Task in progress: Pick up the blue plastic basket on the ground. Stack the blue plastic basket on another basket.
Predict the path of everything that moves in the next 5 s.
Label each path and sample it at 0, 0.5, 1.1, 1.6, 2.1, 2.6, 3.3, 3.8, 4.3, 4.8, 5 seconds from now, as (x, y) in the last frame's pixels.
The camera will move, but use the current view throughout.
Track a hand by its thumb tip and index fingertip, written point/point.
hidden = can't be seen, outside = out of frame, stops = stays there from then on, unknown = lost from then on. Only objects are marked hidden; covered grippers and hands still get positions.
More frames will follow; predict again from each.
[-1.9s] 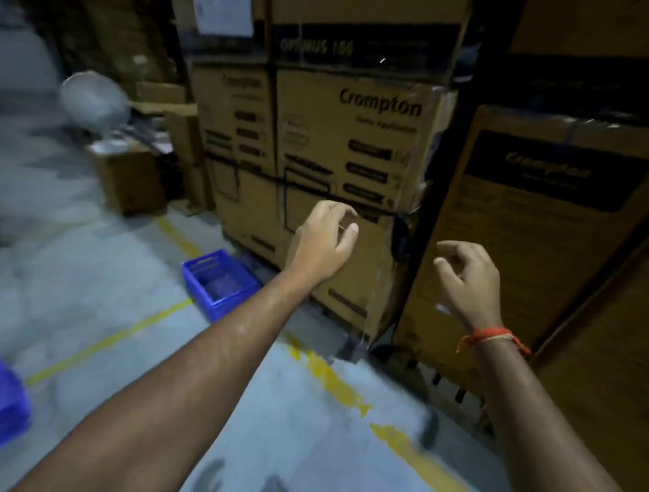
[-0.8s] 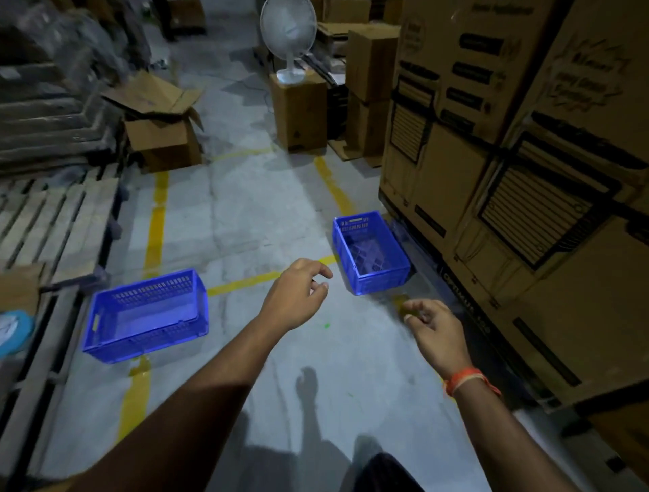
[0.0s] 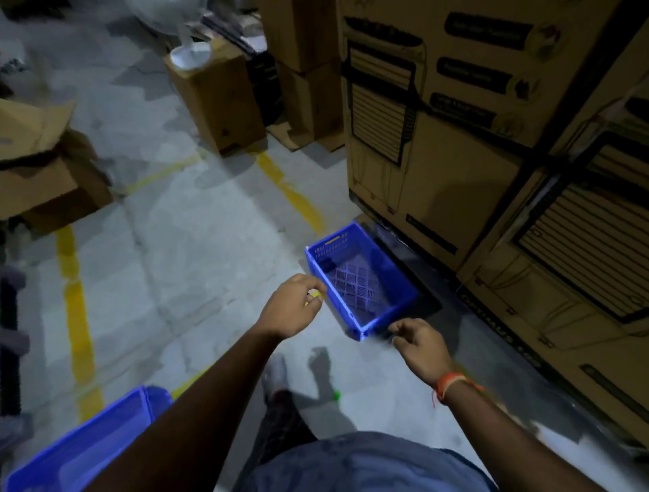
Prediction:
blue plastic basket with lattice bottom: (361, 281) (361, 281) (358, 277) (362, 290) (375, 296) (389, 351) outside outside outside outside outside
left hand: (317, 301)/(325, 294) (314, 234)/(321, 232) (337, 244)/(334, 236) (335, 248)/(340, 245) (343, 229)/(348, 227) (344, 258)/(351, 253) outside/(467, 491) outside outside outside outside
right hand: (397, 343)/(391, 336) (357, 291)/(357, 284) (380, 306)/(387, 306) (391, 311)/(393, 311) (417, 329)/(419, 327) (434, 435)/(439, 426) outside unknown

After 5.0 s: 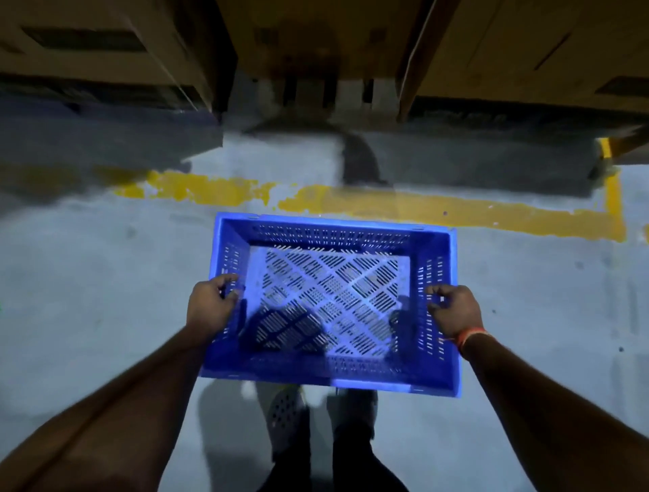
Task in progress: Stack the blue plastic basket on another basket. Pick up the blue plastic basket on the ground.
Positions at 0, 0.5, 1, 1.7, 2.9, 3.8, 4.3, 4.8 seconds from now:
blue plastic basket with lattice bottom: (333, 302) (324, 284) (309, 288) stops
left hand: (237, 293)/(237, 281) (251, 282)/(246, 269) (253, 294)/(250, 279) (69, 416)/(97, 367) unknown
right hand: (433, 310)/(426, 297) (394, 290)/(394, 277) (397, 310)/(404, 289) (444, 462)/(453, 392) unknown

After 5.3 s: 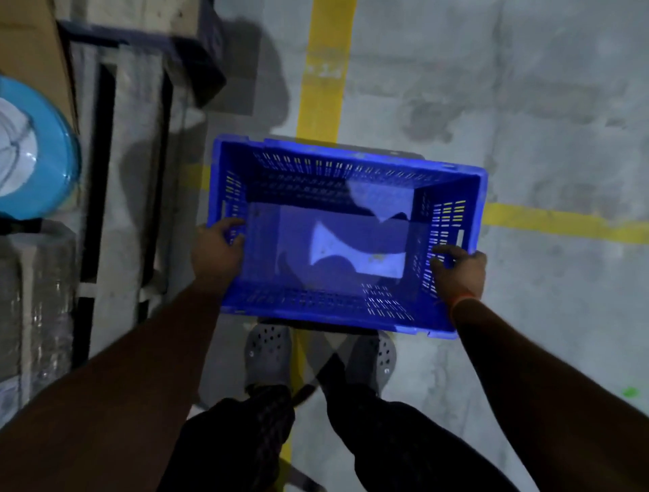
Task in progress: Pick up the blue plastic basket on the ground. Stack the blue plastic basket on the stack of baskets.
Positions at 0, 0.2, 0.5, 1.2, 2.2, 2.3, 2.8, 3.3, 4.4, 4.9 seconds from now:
blue plastic basket with solid bottom: (343, 238) (348, 244) (389, 318) hidden hidden hidden hidden hidden outside outside
left hand: (245, 236)/(241, 225) (236, 240)/(238, 228) (179, 280)/(189, 256) unknown
right hand: (431, 262)/(435, 252) (449, 268)/(446, 259) (584, 354)/(584, 338) unknown

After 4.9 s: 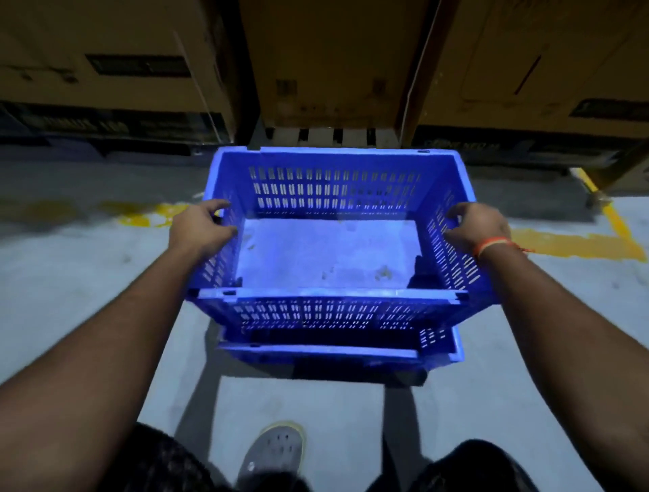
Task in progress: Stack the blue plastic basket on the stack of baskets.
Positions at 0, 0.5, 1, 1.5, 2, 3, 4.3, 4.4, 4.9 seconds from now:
blue plastic basket with solid bottom: (340, 239) (344, 268) (347, 266) (352, 269) (352, 265) (343, 270) (341, 278) (339, 276) (347, 278)
left hand: (236, 231)/(228, 206) (232, 254)/(227, 218) (234, 251)/(230, 217) (237, 251)/(229, 215) (229, 249)/(225, 218) (217, 259)/(213, 228) (234, 256)/(227, 227) (233, 257)/(227, 228) (243, 255)/(231, 228)
right hand: (451, 233)/(449, 214) (454, 246)/(448, 236) (457, 251)/(456, 244) (457, 247)/(457, 242) (451, 247)/(452, 240) (438, 249)/(443, 239) (453, 265)/(449, 254) (454, 262)/(448, 252) (467, 261)/(458, 254)

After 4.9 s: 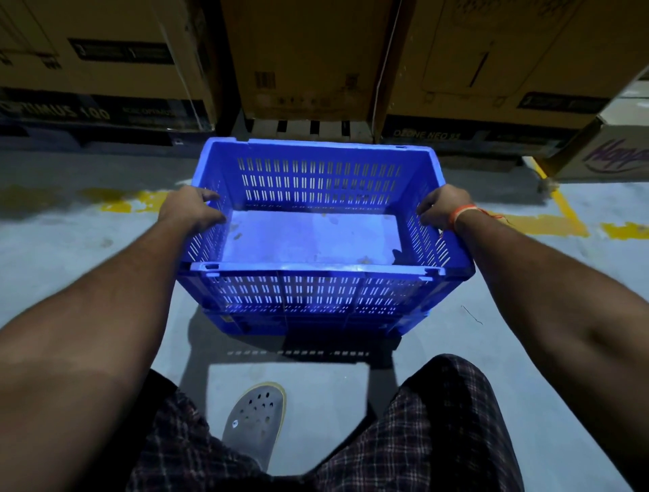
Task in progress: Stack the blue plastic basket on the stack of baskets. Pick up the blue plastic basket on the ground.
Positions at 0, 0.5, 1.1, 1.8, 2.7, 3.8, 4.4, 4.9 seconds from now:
blue plastic basket with solid bottom: (320, 229) (329, 233) (328, 233) (327, 229) (354, 78) stops

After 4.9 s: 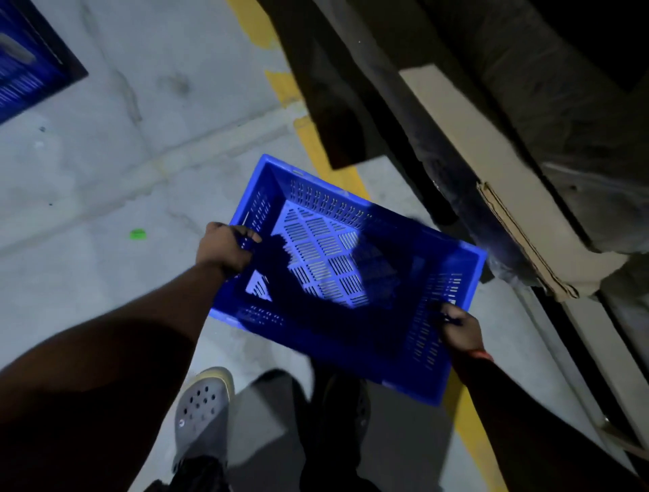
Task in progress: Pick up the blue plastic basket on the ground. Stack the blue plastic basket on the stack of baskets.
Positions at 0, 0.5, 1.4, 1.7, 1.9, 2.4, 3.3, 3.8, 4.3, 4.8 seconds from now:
blue plastic basket with lattice bottom: (345, 279) (288, 381) hidden hidden hidden hidden hidden hidden hidden hidden
left hand: (248, 257)/(260, 244) (2, 394)/(32, 355) unknown
right hand: (431, 320)/(431, 306) (495, 407)/(477, 374) unknown

